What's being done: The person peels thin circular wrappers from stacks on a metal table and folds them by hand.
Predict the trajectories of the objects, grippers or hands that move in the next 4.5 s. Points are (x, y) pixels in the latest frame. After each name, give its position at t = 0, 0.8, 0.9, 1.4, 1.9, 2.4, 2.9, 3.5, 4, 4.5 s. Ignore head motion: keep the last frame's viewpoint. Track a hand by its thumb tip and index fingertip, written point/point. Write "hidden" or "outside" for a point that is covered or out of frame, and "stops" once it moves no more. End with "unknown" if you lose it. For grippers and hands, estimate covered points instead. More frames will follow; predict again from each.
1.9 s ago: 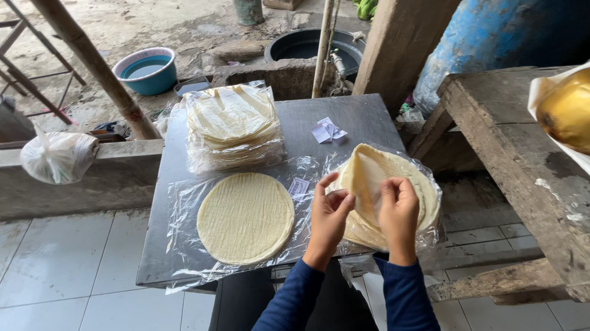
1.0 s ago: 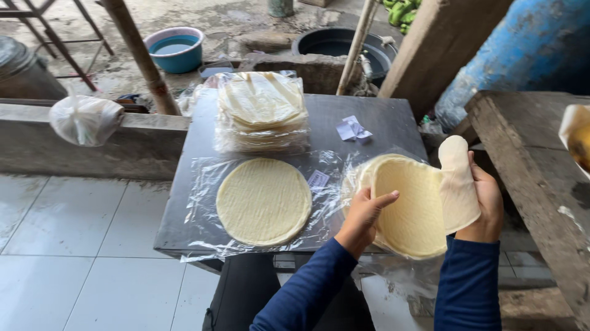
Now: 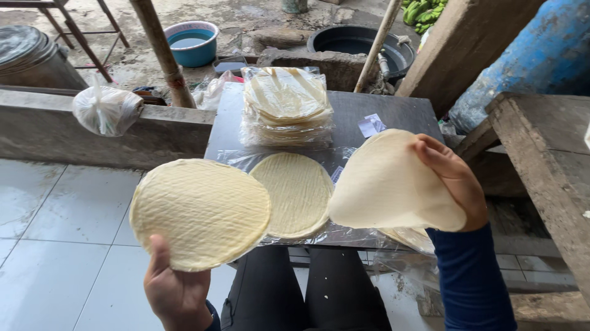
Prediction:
stack of round pale wrappers: (200, 213) (164, 228) (166, 228) (172, 225) (209, 214) (279, 203) (292, 198) (295, 216) (256, 222) (153, 233)
thin round wrapper: (392, 186) (280, 184) (279, 185) (279, 188) (300, 181) stops
thin round wrapper: hidden hidden hidden hidden hidden hidden hidden (302, 199) (316, 169) (358, 140)
left hand: (150, 240)/(169, 212) (120, 257)/(136, 229) (124, 255)/(138, 227) (128, 253)/(144, 226) (171, 240)/(186, 214) (242, 222)/(277, 194) (306, 232)/(296, 201) (285, 226)/(284, 204) (211, 237)/(224, 223) (122, 263)/(124, 238)
right hand: (422, 144)/(413, 141) (271, 199)/(267, 194) (269, 203)/(264, 198) (268, 216)/(262, 210) (282, 202)/(281, 195) (296, 240)/(294, 231) (312, 225)/(312, 223) (301, 202)/(309, 199) (350, 140)/(340, 145) (371, 109)/(358, 111)

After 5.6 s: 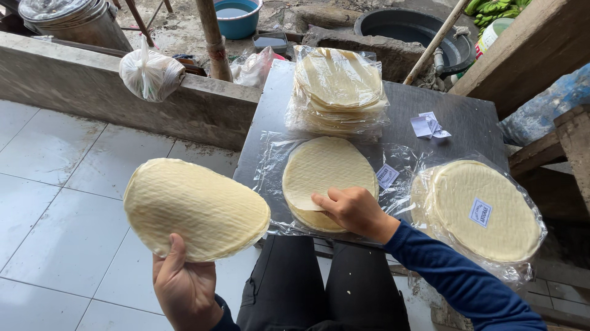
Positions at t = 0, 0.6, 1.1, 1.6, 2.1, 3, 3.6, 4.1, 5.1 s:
stack of round pale wrappers: (195, 210) (234, 204) (330, 199) (347, 198) (367, 205) (369, 199) (368, 213) (355, 215) (353, 206)
thin round wrapper: (329, 177) (337, 186) (391, 219) stops
left hand: (171, 238)/(166, 217) (208, 233)/(211, 214) (308, 223)/(321, 201) (341, 231)/(335, 198) (353, 233)/(345, 202) (368, 236)/(354, 203) (348, 228)/(346, 200) (350, 239)/(359, 214) (335, 241)/(366, 221)
right hand: (319, 210)/(314, 197) (322, 239)/(316, 205) (344, 256)/(344, 232) (367, 239)/(360, 236) (368, 253)/(375, 227) (377, 237)/(376, 238) (396, 189)/(382, 188) (375, 215)/(355, 211) (374, 248)/(365, 252)

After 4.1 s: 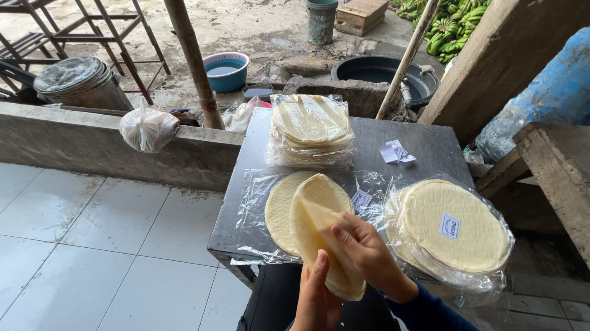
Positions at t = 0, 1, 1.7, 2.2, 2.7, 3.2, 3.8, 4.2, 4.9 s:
stack of round pale wrappers: (323, 232) (319, 223) (332, 230) (339, 231) (342, 237) (332, 246) (337, 247) stops
left hand: (318, 253)/(329, 232) (306, 257)/(335, 238) (325, 258)/(346, 250) (338, 264)/(351, 253) (333, 265)/(340, 235) (308, 250)/(332, 234) (318, 247)/(342, 242) (318, 247)/(338, 241) (319, 251)/(340, 237)
right hand: (337, 229)/(322, 228) (336, 258)/(330, 263) (349, 260)/(344, 263) (346, 258)/(339, 257) (342, 257)/(336, 259) (329, 254)/(329, 251) (332, 249)/(333, 249) (331, 250)/(333, 252) (334, 246)/(334, 247)

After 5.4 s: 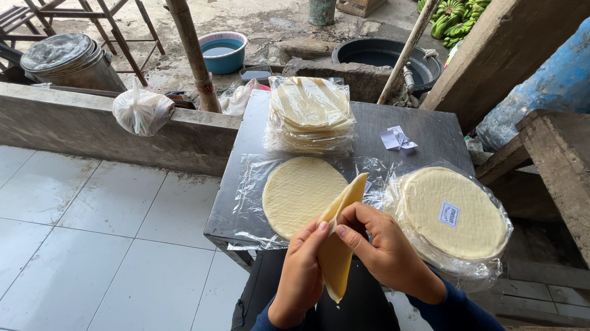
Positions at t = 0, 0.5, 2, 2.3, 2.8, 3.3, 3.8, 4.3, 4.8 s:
stack of round pale wrappers: (338, 234) (338, 238) (359, 225) (342, 229) (323, 227) (284, 221) (154, 232) (172, 225) (171, 229)
thin round wrapper: hidden hidden (369, 215) (340, 212) (335, 212) (351, 189) (380, 173) (352, 151) (306, 183)
left hand: (323, 224)/(343, 211) (336, 215)/(351, 212) (341, 219)/(344, 194) (322, 220)/(342, 206) (298, 215)/(319, 203) (221, 224)/(251, 204) (100, 256)/(121, 221) (122, 249)/(142, 221) (126, 251)/(143, 225)
right hand: (339, 230)/(342, 234) (347, 227)/(348, 233) (378, 192)/(367, 191) (334, 217)/(331, 216) (346, 182)/(336, 187) (378, 160)/(364, 159) (380, 155)/(371, 159) (345, 116)/(338, 118) (290, 209)/(280, 205)

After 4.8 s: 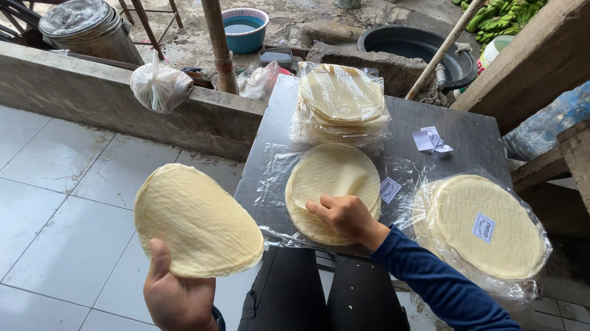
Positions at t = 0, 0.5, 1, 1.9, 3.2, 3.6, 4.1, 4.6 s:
stack of round pale wrappers: (196, 222) (210, 219) (303, 194) (336, 199) (333, 218) (330, 226) (316, 227) (252, 223)
thin round wrapper: (336, 182) (333, 193) (360, 188) stops
thin round wrapper: hidden hidden hidden hidden (376, 240) (381, 253) (375, 217) (372, 188)
left hand: (150, 244)/(167, 215) (169, 243)/(184, 217) (266, 220)/(299, 193) (323, 223)/(335, 203) (322, 224)/(332, 204) (317, 231)/(330, 210) (269, 222)/(288, 205) (180, 235)/(207, 211)
right hand: (317, 208)/(308, 204) (311, 221)/(303, 215) (315, 262)/(318, 235) (347, 237)/(340, 240) (380, 189)/(356, 200) (352, 199)/(325, 209) (373, 174)/(356, 180) (416, 141)/(401, 148)

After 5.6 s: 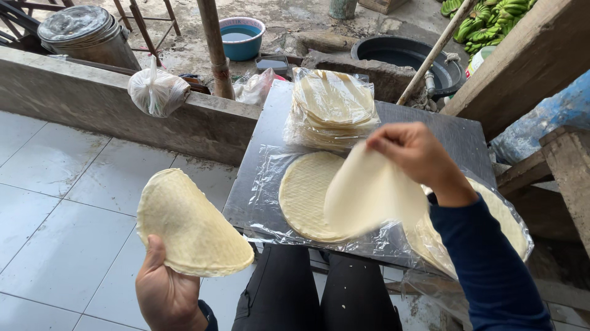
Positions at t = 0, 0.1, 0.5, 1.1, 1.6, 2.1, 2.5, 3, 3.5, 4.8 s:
stack of round pale wrappers: (190, 226) (189, 227) (192, 228) (216, 223) (305, 198) (322, 210) (314, 210) (297, 209) (261, 207) (207, 215)
thin round wrapper: (371, 188) (356, 156) (317, 191) (339, 191) stops
thin round wrapper: hidden hidden hidden hidden hidden (334, 208) (338, 208) (322, 211) (337, 188) (325, 125)
left hand: (148, 241)/(165, 214) (145, 244)/(163, 216) (151, 244)/(168, 219) (185, 238)/(199, 216) (265, 228)/(307, 199) (311, 218)/(313, 192) (295, 216)/(298, 194) (272, 221)/(279, 199) (208, 218)/(219, 199) (173, 235)/(181, 214)
right hand: (371, 144)/(365, 150) (357, 125)/(356, 121) (310, 223)/(312, 216) (305, 241)/(312, 224) (310, 254)/(312, 239) (350, 209)/(343, 212) (360, 175)/(327, 184) (326, 187)/(305, 193) (365, 144)/(348, 149) (329, 154)/(324, 148)

